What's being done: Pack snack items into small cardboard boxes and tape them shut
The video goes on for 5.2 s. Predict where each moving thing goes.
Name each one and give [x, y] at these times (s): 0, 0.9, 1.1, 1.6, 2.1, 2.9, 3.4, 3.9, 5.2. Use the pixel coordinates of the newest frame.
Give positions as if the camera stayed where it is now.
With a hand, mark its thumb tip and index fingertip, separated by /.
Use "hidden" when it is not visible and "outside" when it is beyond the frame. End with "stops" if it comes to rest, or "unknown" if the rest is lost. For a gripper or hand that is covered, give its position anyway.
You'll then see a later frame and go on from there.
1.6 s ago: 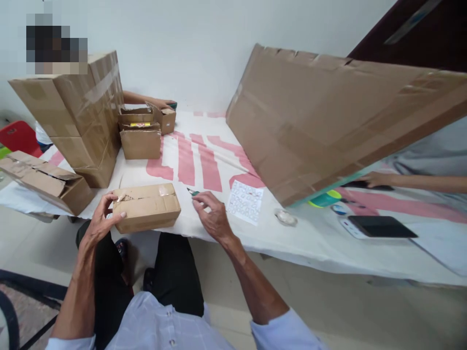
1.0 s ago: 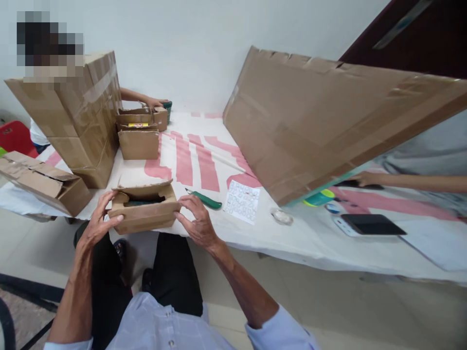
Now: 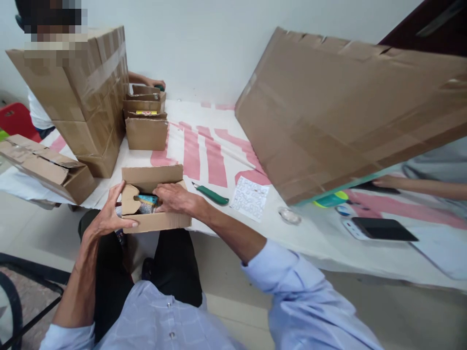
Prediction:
small brown cardboard box: [154, 203] [155, 201] [157, 199] [158, 198] [158, 198] [158, 198] [158, 198] [158, 194] [144, 146]
colorful cartoon snack packet: [148, 203] [154, 179] [162, 168] [146, 142] [151, 151] [161, 111] [171, 153] [149, 151] hidden
left hand: [137, 224]/[126, 181] [138, 214]/[124, 175] [137, 203]/[123, 166] [128, 146]/[121, 146] [141, 147]/[131, 156] [130, 112]/[127, 117] [115, 210]/[110, 193] [140, 219]/[126, 199] [149, 164]/[146, 169]
right hand: [156, 210]/[155, 201] [167, 169]/[163, 175] [179, 159]/[173, 164] [185, 147]/[171, 139] [167, 146]/[169, 155] [200, 119]/[189, 116] [180, 150]/[184, 153] unknown

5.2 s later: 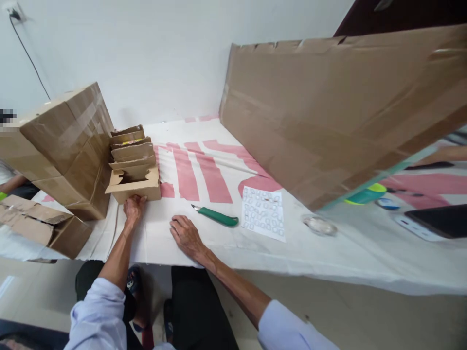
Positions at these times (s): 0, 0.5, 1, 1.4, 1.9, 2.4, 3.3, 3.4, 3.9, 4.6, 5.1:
small brown cardboard box: [135, 182] [139, 165] [136, 174] stops
small brown cardboard box: [53, 231] [53, 231] [53, 231] [62, 235] [90, 236] [114, 234] [144, 234] [144, 234] [146, 235] [149, 237] [136, 228]
left hand: [145, 197]/[143, 202] [147, 180]/[144, 184] unknown
right hand: [172, 228]/[167, 227] [173, 229]/[169, 228] [175, 232]/[172, 232] [176, 235]/[173, 235] [176, 236]/[173, 235] [169, 235]/[167, 232] [154, 216]/[149, 215] [150, 221]/[145, 217] [136, 218]/[136, 222] [139, 218]/[141, 223] [171, 183]/[171, 187]

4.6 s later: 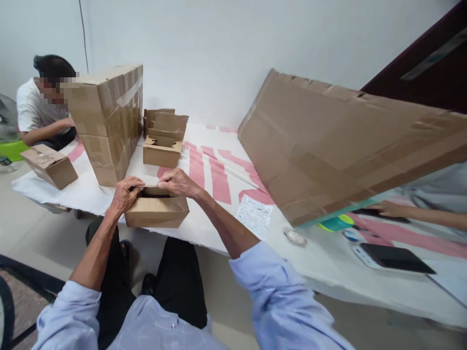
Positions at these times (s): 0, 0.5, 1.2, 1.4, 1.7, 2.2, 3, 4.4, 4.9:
small brown cardboard box: [157, 207] [148, 198] [146, 195] [146, 195] [147, 196] [146, 196] [144, 195] [165, 204] [174, 201]
small white sticker: hidden hidden hidden hidden hidden hidden hidden [145, 206] [162, 214]
left hand: [142, 187]/[146, 187] [140, 180]/[141, 179] stops
right hand: [160, 185]/[160, 191] [195, 163]/[192, 168] [297, 220]/[290, 221] [295, 222]/[289, 223] [289, 223]/[285, 223] [290, 223]/[288, 222] [263, 205]/[266, 203] [186, 207]/[182, 199] [192, 198]/[184, 194]

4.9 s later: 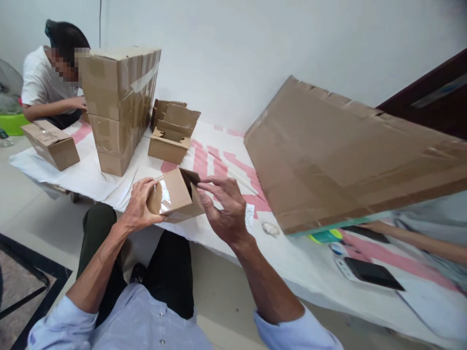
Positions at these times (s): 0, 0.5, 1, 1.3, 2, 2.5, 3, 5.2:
small brown cardboard box: [177, 194] [183, 193] [184, 193] [186, 194] [186, 194] [187, 194] [187, 194] [144, 187]
small white sticker: [165, 206] [177, 198] [179, 198] [180, 199] [181, 200] [181, 200] [181, 200] hidden
left hand: [164, 219]/[160, 183] [177, 219]/[170, 184] [178, 219]/[172, 183] [179, 220]/[174, 183] [178, 219]/[175, 183] [179, 220]/[176, 184] [177, 218]/[175, 183] [136, 200]/[138, 185]
right hand: [200, 192]/[193, 188] [180, 193]/[178, 198] [182, 194]/[179, 199] [184, 195]/[179, 197] [185, 195]/[179, 196] [184, 192]/[182, 198] [184, 193]/[183, 198] [240, 220]/[238, 222]

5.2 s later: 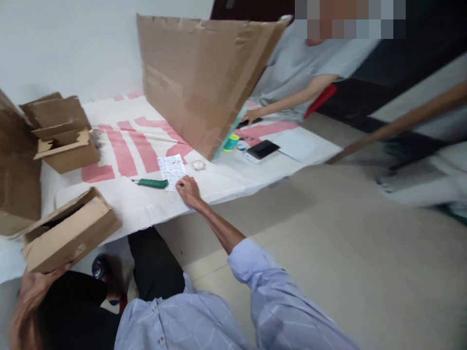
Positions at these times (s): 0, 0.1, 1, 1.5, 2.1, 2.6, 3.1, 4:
small brown cardboard box: [71, 231] [80, 229] [83, 233] [66, 234] [84, 234] [94, 237] [99, 237] [80, 245]
purple plastic packet: hidden hidden hidden hidden [90, 237] [90, 237] [99, 235] [32, 192]
left hand: [68, 255]/[63, 234] [72, 261]/[63, 242] [59, 268]/[41, 249] [33, 281]/[20, 243] [28, 276]/[49, 229] [78, 269]/[53, 227] [80, 270]/[56, 229] [32, 206]/[26, 185]
right hand: [180, 186]/[179, 189] [180, 189]/[180, 191] [179, 189]/[176, 189] [104, 249]/[93, 230] [118, 237]/[107, 241] [107, 239]/[107, 242] [105, 228]/[110, 229] [58, 166]/[54, 169]

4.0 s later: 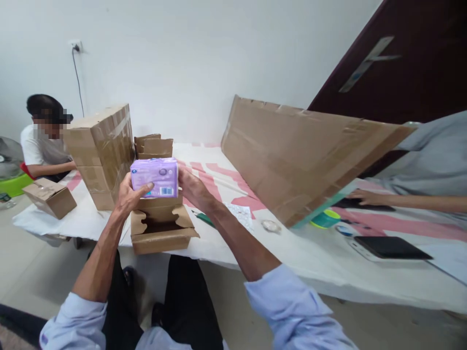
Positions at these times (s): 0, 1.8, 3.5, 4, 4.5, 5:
small brown cardboard box: [161, 226] [167, 224] [159, 169] stops
left hand: [154, 186]/[145, 175] [151, 184]/[145, 171] [165, 183]/[162, 186] [158, 211]/[158, 209] [137, 250]/[139, 245] [135, 237]/[136, 235]
right hand: [179, 170]/[164, 171] [178, 208]/[180, 214] [179, 220]/[178, 221] [181, 226]/[180, 226] [182, 226]/[181, 227] [184, 225]/[180, 222]

